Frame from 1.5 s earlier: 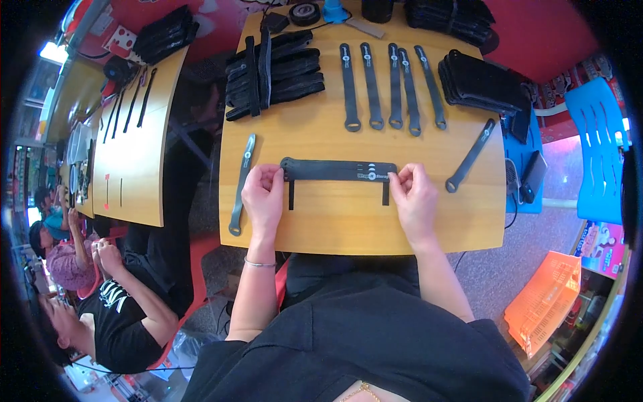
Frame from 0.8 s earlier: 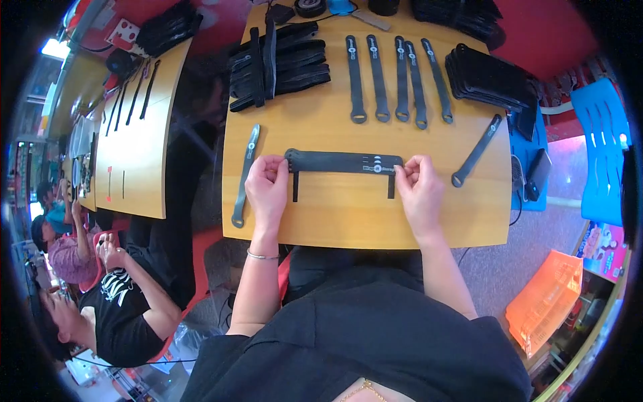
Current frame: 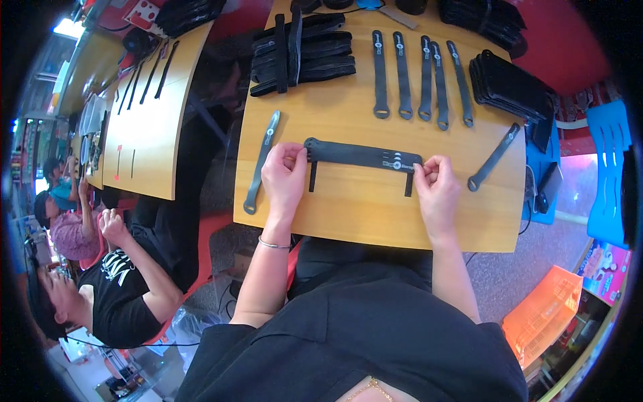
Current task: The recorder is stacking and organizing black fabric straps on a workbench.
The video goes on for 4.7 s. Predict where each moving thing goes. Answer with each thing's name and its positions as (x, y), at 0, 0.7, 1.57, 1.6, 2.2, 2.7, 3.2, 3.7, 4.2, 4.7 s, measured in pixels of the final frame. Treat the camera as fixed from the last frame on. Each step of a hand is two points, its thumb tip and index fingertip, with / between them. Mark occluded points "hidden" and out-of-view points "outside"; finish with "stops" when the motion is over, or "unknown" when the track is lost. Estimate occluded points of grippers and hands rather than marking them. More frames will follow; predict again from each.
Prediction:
black fabric strap with white logo: (495, 157) (495, 157) (495, 157) (495, 157) (495, 157) (495, 157) (495, 157) (495, 157) (485, 173) hidden
left hand: (305, 149)/(303, 148) (305, 148)/(304, 146) (407, 210)/(398, 160) (407, 210)/(399, 160) (404, 205)/(401, 159) (403, 200)/(403, 158) (367, 197)/(361, 148) (350, 189)/(337, 141) (381, 252)/(394, 228) (382, 253)/(385, 229)
right hand: (419, 164)/(431, 164) (418, 165)/(430, 165) (418, 165)/(429, 160) (418, 165)/(429, 161) (423, 166)/(429, 160) (426, 170)/(430, 162) (388, 201)/(410, 158) (428, 181)/(431, 154) (484, 174)/(485, 160) (391, 255)/(389, 244)

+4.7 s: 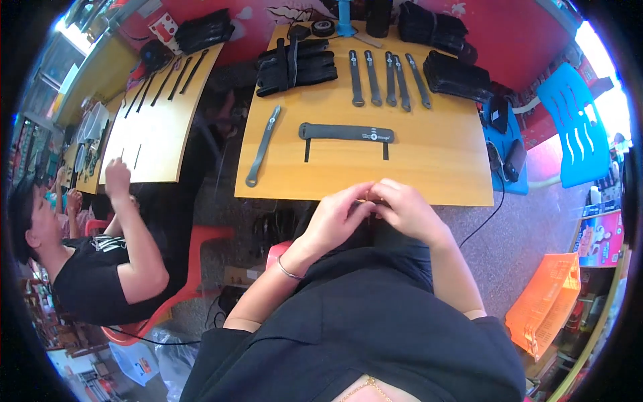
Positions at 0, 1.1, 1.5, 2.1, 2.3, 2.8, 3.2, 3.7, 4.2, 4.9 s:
left hand: (371, 203)/(371, 180) (306, 147)/(306, 142) (302, 142)/(302, 136) (301, 142)/(300, 138) stops
right hand: (380, 205)/(376, 193) (399, 148)/(395, 142) (401, 150)/(399, 143) (401, 149)/(402, 144) (401, 149)/(402, 145) (400, 149)/(401, 145) (400, 149)/(401, 144) (399, 149)/(401, 145) (397, 148)/(402, 141) (396, 147)/(406, 138)

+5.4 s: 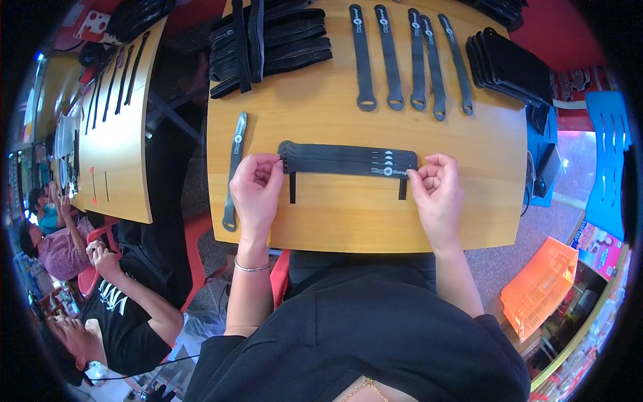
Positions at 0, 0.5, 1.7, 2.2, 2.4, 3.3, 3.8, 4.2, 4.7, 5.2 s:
black fabric strap with white logo: (234, 168) (234, 168) (234, 168) (234, 168) (234, 168) (234, 168) (234, 168) (234, 168) (221, 175) (266, 198)

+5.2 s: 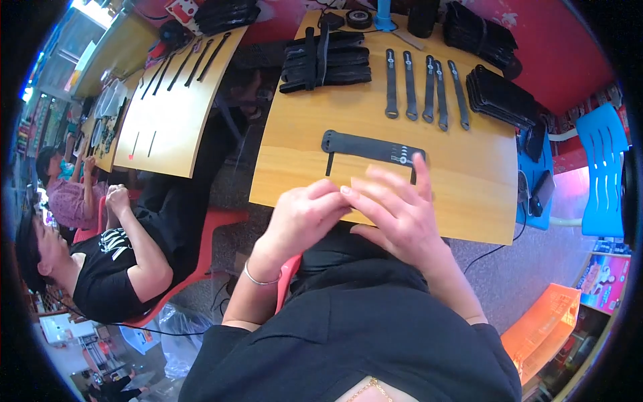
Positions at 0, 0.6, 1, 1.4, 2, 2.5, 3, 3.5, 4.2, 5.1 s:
black fabric strap with white logo: (306, 165) (372, 194) (370, 169) (372, 161) stops
left hand: (348, 209)/(346, 202) (338, 195)/(343, 188) (327, 168)/(326, 164) (322, 156)/(325, 151) (323, 151)/(320, 149) stops
right hand: (362, 227)/(353, 186) (418, 208)/(411, 201) (425, 190)/(417, 180) (429, 178)/(423, 170) (427, 173)/(429, 169) stops

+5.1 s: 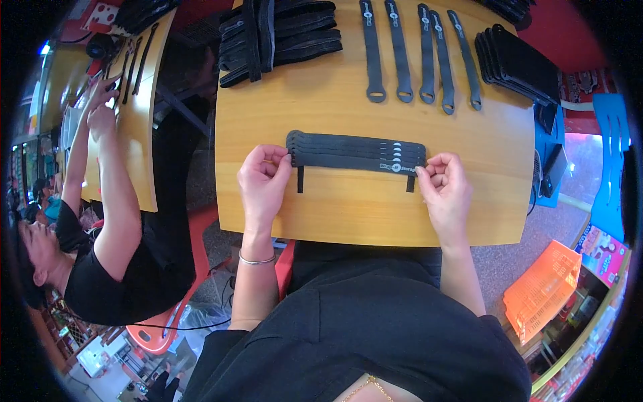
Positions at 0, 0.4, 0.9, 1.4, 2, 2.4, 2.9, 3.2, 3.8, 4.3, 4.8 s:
black fabric strap with white logo: (468, 58) (468, 58) (468, 58) (468, 58) (468, 58) (468, 58) (468, 58) (468, 58) (468, 82) (478, 199) (445, 246)
left hand: (289, 154)/(287, 152) (289, 155)/(287, 153) (289, 155)/(286, 153) (375, 201)/(368, 158) (393, 210)/(389, 158) (384, 209)/(379, 156) (350, 195)/(321, 141) (346, 193)/(303, 143) (333, 190)/(299, 151) (429, 272)/(437, 254) (413, 251)/(411, 261)
right hand: (421, 166)/(433, 160) (421, 167)/(433, 158) (422, 166)/(434, 157) (421, 163)/(431, 155) (414, 175)/(420, 155) (388, 202)/(400, 161) (388, 202)/(401, 161) (390, 201)/(399, 162) (458, 155)/(474, 125) (456, 245)/(462, 232) (407, 282)/(416, 271)

